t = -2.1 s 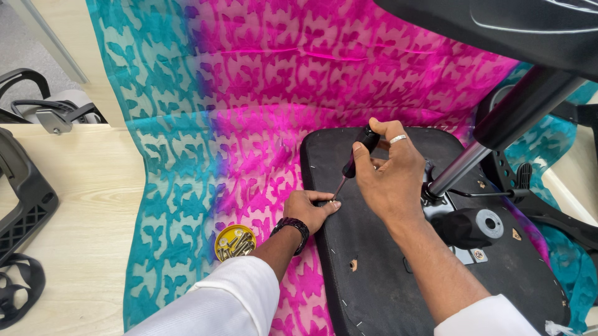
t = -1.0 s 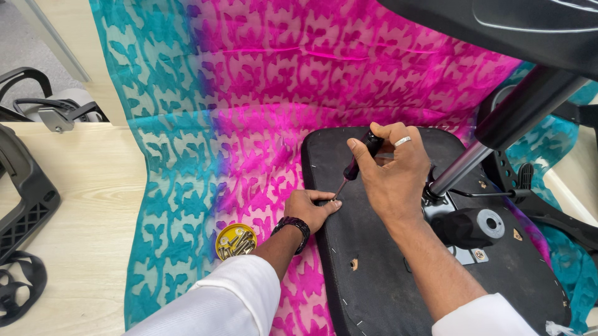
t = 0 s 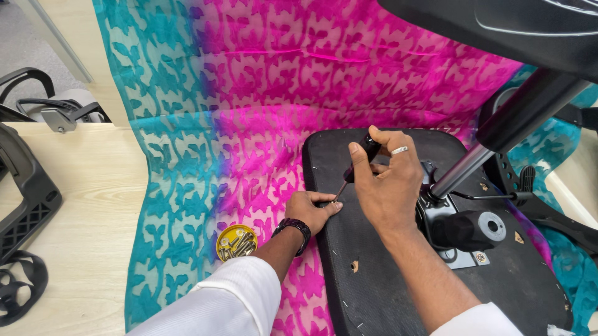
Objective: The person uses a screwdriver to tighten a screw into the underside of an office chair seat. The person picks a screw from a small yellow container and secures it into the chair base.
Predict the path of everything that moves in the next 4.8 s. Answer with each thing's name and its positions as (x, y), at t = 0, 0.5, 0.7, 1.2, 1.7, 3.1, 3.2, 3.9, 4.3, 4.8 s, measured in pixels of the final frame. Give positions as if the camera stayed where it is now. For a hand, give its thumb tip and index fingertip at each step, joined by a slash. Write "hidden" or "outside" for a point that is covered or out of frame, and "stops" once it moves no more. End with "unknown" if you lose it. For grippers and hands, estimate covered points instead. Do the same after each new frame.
right hand: (354, 145)/(371, 132) (356, 143)/(369, 126) (352, 143)/(368, 127) (362, 150)/(380, 128) (358, 151)/(373, 125) (357, 149)/(376, 131) (362, 148)/(379, 130) (365, 145)/(384, 133) stops

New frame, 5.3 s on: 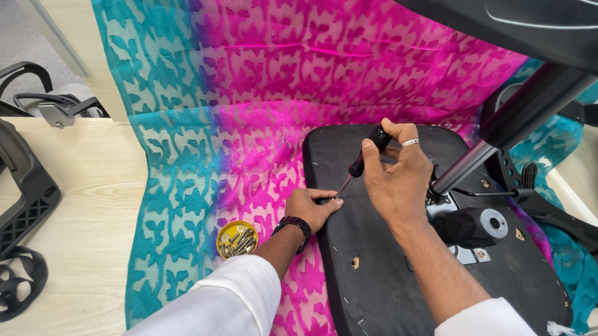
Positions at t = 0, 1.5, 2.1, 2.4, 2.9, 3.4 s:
right hand: (367, 141)/(382, 126) (355, 143)/(374, 127) (361, 140)/(378, 126) (361, 144)/(376, 128) (359, 143)/(375, 130) (355, 144)/(374, 132)

